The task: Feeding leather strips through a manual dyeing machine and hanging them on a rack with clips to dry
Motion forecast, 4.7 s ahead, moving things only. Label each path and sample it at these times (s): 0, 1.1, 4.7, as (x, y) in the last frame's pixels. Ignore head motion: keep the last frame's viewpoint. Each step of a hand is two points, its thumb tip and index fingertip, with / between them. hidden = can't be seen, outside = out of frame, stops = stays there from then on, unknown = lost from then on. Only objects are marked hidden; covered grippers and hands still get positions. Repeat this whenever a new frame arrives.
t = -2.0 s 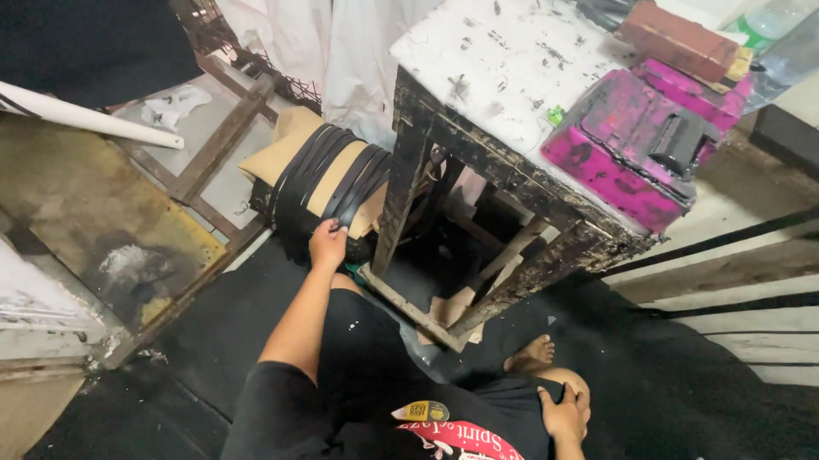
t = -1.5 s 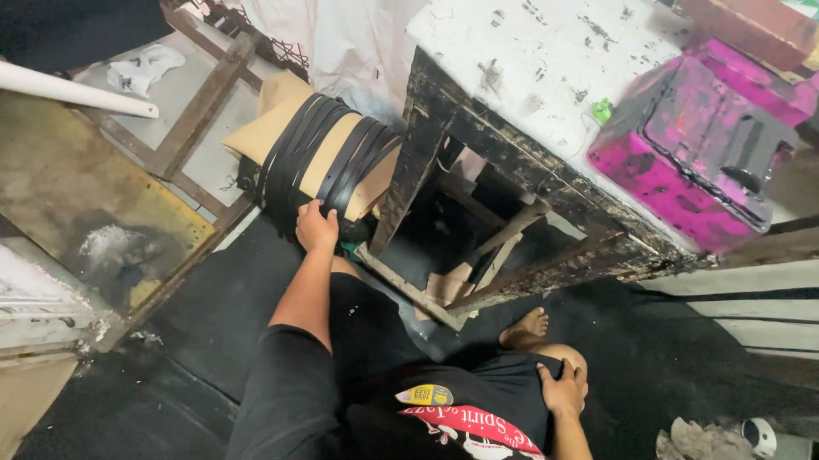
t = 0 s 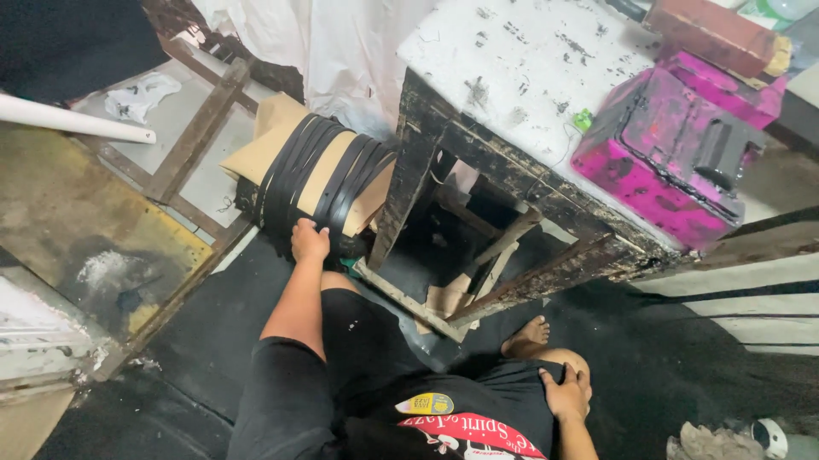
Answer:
black leather strip: hidden (334, 208) (523, 385)
right hand: (543, 366)/(568, 363) (488, 366)/(494, 355) (623, 424)/(614, 423)

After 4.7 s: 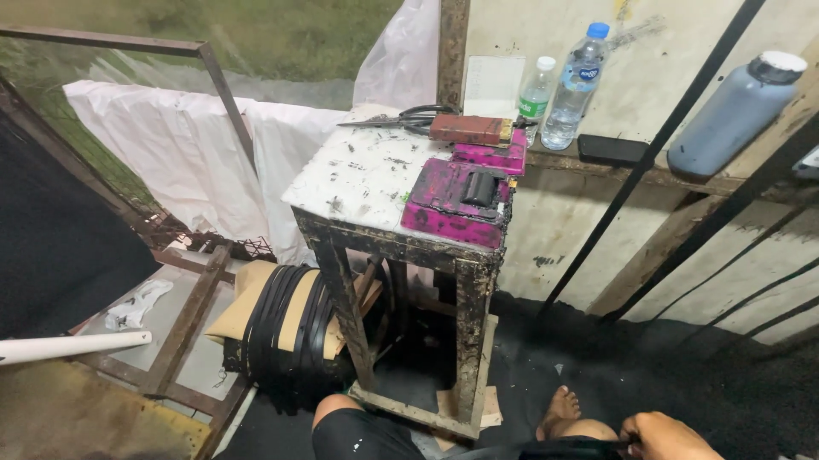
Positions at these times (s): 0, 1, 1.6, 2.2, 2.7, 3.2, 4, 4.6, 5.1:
black leather strip: (525, 448) (509, 313) (498, 304) (496, 310) (494, 320) (486, 305) (490, 322) (464, 311) (312, 189)
right hand: (629, 452)/(623, 455) (571, 290)/(581, 283) (569, 281)/(577, 272) (585, 289)/(580, 270) (582, 289)/(583, 283) (582, 292)/(578, 273) (622, 262)/(623, 259) (645, 256)/(646, 229) (541, 199)/(544, 182)

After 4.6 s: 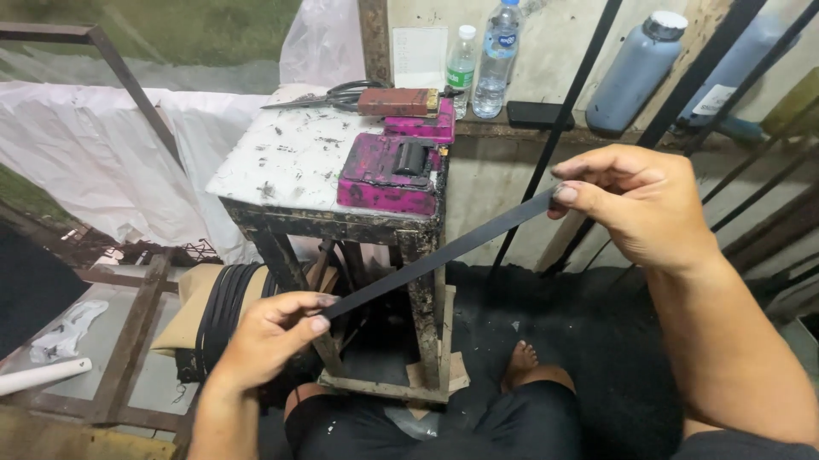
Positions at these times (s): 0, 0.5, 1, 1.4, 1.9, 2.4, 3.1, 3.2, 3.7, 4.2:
black leather strip: (409, 273) (236, 168) (281, 141) (346, 142) (344, 146) (353, 150) (389, 153) (393, 153) (400, 154) (406, 153)
left hand: (324, 322)/(333, 303) (106, 204)/(97, 183) (239, 150)/(232, 127) (329, 140)/(327, 133) (325, 144)/(324, 137) (333, 148)/(331, 143) (369, 152)/(369, 143) (371, 155)/(373, 145) (376, 157)/(379, 148) (377, 157)/(377, 150)
right hand: (560, 197)/(559, 173) (463, 153)/(464, 137) (388, 127)/(382, 120) (395, 135)/(387, 128) (395, 149)/(384, 141) (404, 151)/(395, 145) (448, 152)/(440, 150) (452, 152)/(445, 150) (462, 152)/(457, 152) (497, 157)/(497, 158)

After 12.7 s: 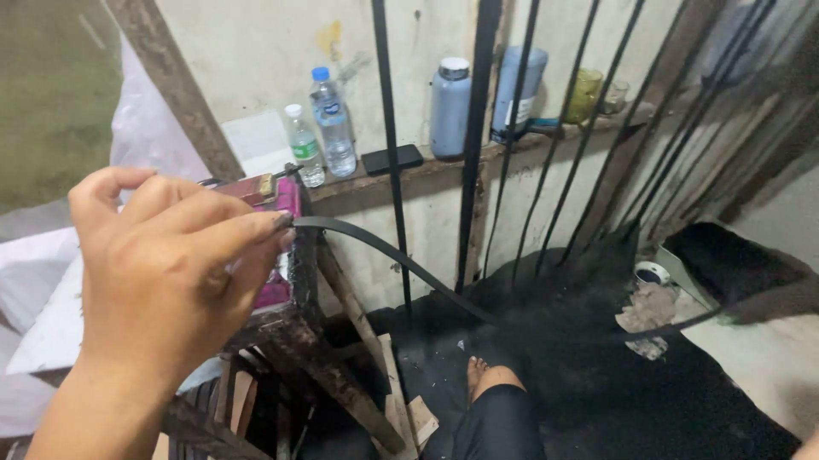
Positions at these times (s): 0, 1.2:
black leather strip: (429, 277) (524, 265)
left hand: (282, 226)/(280, 232) (571, 20)/(510, 84)
right hand: (791, 184)/(791, 187) (710, 381)/(711, 383)

